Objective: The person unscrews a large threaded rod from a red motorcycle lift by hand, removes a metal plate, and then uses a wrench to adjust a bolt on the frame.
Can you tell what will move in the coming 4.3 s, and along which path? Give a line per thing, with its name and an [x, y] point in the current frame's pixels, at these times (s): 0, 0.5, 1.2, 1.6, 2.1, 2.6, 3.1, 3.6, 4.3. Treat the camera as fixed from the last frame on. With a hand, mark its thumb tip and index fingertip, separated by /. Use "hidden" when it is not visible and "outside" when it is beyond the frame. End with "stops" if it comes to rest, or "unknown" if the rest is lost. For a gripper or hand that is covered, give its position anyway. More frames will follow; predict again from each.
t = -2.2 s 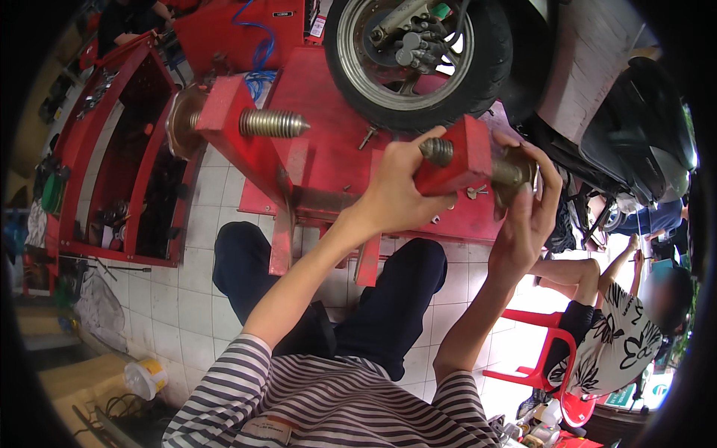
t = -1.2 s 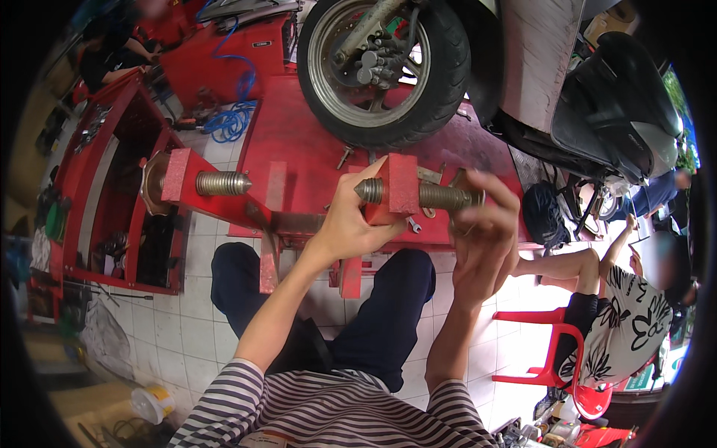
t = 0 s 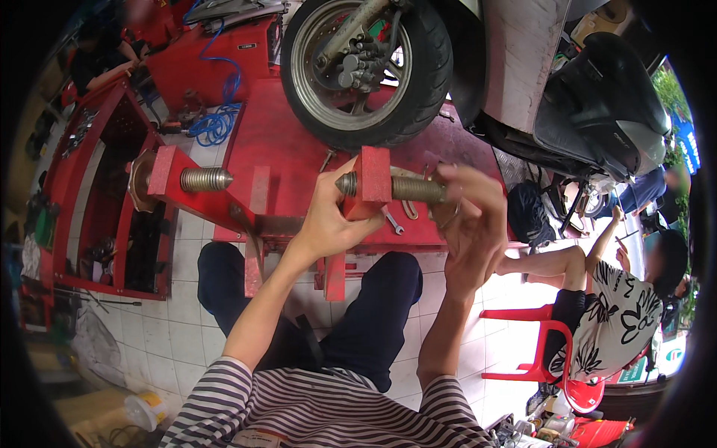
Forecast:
large threaded rod with disc knob: [412, 189] [410, 185] [416, 194] [423, 192] [418, 186] [413, 179] [418, 160] [417, 166] [419, 173]
left hand: [383, 212]/[389, 177] [387, 206]/[393, 172] [386, 214]/[391, 173] [381, 217]/[381, 165] [380, 207]/[382, 150] [381, 199]/[382, 160] [382, 186]/[380, 150] [385, 195]/[381, 142] [387, 197]/[383, 163]
right hand: [502, 233]/[450, 177] [460, 192]/[433, 162] [471, 196]/[437, 173] [472, 236]/[425, 216] [458, 255]/[411, 250] [450, 169]/[426, 163] [466, 155]/[461, 133] [427, 188]/[448, 150] [426, 188]/[441, 138]

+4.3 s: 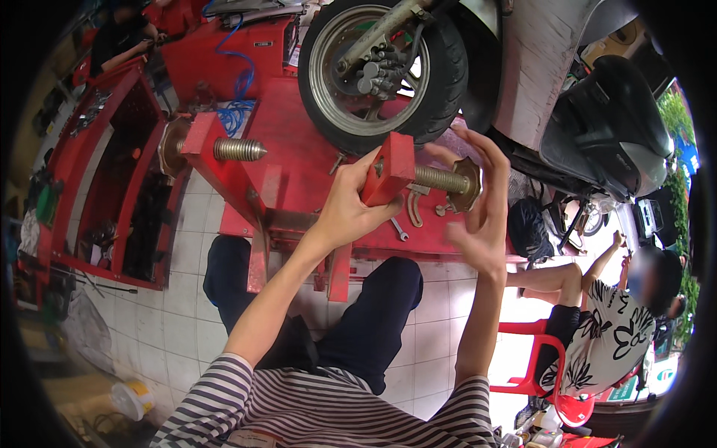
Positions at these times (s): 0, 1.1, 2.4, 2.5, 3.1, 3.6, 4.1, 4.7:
red metal wheel truing stand: [294, 222] [295, 214] [297, 204] [293, 205] [292, 209] [295, 208] stops
large threaded rod with disc knob: [437, 179] [437, 162] [444, 141] [437, 136] [441, 133] [439, 133] [439, 140] [437, 133]
left hand: [401, 201]/[400, 169] [405, 188]/[403, 154] [409, 167]/[410, 131] [406, 166]/[407, 127] [408, 163]/[406, 126] [405, 161]/[401, 127] [407, 163]/[406, 130] [400, 161]/[399, 135]
right hand: [442, 193]/[459, 149] [450, 168]/[443, 146] [441, 147]/[447, 120] [453, 128]/[439, 128] [474, 125]/[445, 123] [428, 152]/[429, 108] [445, 149]/[444, 127] [447, 171]/[438, 140]

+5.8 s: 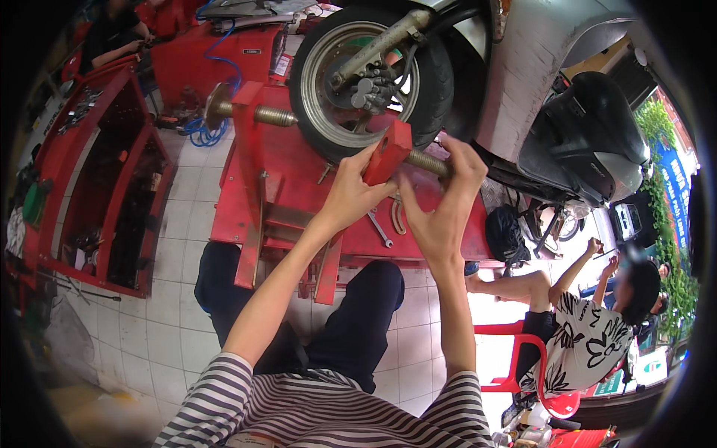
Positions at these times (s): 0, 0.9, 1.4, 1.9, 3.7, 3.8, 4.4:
left hand: [396, 182]/[395, 151] [393, 181]/[394, 146] [398, 181]/[397, 152] [394, 183]/[395, 153] [389, 177]/[385, 166] stops
right hand: [424, 170]/[449, 139] [443, 176]/[452, 145] [434, 190]/[447, 142] [456, 170]/[443, 135] [467, 160]/[436, 164] [460, 170]/[438, 165] [332, 276]/[343, 264]

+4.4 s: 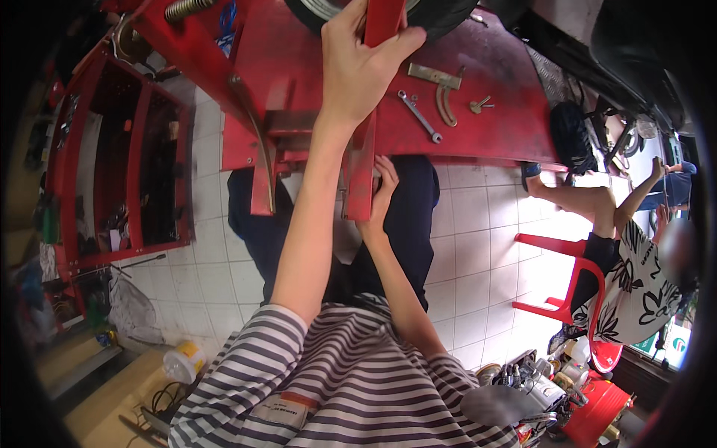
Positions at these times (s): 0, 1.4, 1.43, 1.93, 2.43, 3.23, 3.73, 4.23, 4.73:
red metal wheel truing stand: [300, 123] [382, 100] [384, 101] [369, 100] [299, 121] [316, 120] [293, 124] [298, 135] [317, 135]
large threaded rod with disc knob: hidden hidden hidden [357, 225] [396, 216] [442, 107] hidden hidden hidden
left hand: [421, 32]/[406, 30] [363, 21]/[384, 21] [358, 19]/[383, 18] [386, 28]/[387, 20] [415, 31]/[401, 21] [442, 13]/[418, 12] [107, 68]/[127, 29] [130, 34]/[180, 1] [176, 50]/[143, 7]
right hand: [369, 183]/[380, 167] [368, 195]/[377, 191] [370, 194]/[378, 189] [365, 215]/[365, 215] [424, 204]/[417, 198] [441, 101]/[437, 97] [332, 135]/[345, 89] [217, 56]/[217, 33] [245, 48]/[251, 28]

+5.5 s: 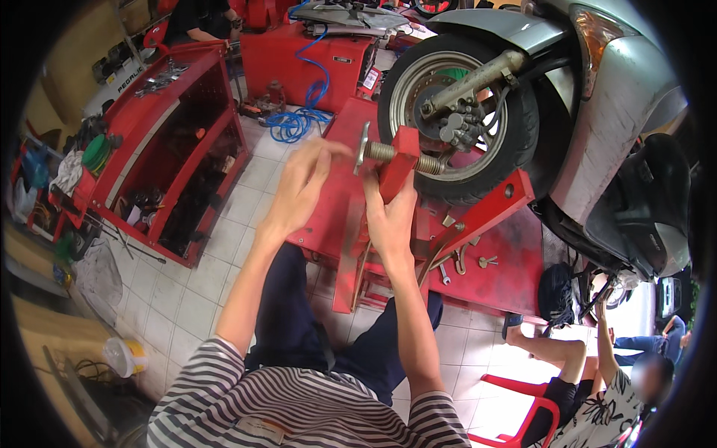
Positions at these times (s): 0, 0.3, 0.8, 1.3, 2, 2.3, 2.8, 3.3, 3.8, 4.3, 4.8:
large threaded rod with disc knob: [391, 155] [397, 153] [394, 157] [383, 195] [380, 198] [378, 202] [377, 207] [379, 194] [378, 202] [372, 208] [368, 210]
left hand: [344, 163]/[349, 139] [362, 153]/[373, 123] [373, 194]/[369, 121] [365, 243]/[363, 172] [352, 238]/[335, 147] [329, 203]/[333, 164] [330, 226]/[333, 158] [356, 225]/[351, 154] [337, 234]/[336, 169] [333, 222]/[335, 166] [331, 213]/[336, 167]
right hand: [367, 172]/[376, 160] [375, 170]/[386, 159] [375, 175]/[385, 162] [358, 200]/[369, 185] [358, 200]/[370, 190] [355, 203]/[366, 193] [356, 205]/[371, 192] [359, 197]/[370, 188] [357, 204]/[377, 187] [352, 211]/[372, 193] [353, 209]/[371, 194]

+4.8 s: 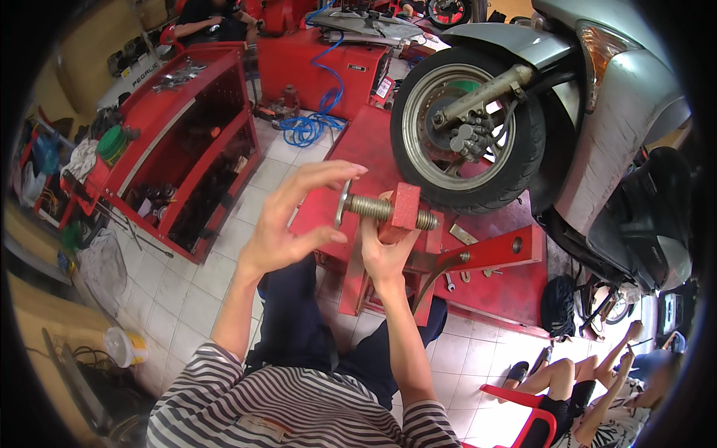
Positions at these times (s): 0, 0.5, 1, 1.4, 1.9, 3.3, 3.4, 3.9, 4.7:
large threaded rod with disc knob: [381, 209] [385, 205] [379, 204] [382, 201] [378, 197] [373, 200] [373, 200] [371, 196] [362, 201]
left hand: [346, 212]/[351, 170] [345, 203]/[347, 175] [339, 197]/[347, 156] [357, 217]/[347, 155] [336, 217]/[338, 169] [335, 208]/[336, 165] [331, 215]/[335, 153] [346, 226]/[341, 157] [345, 246]/[348, 169]

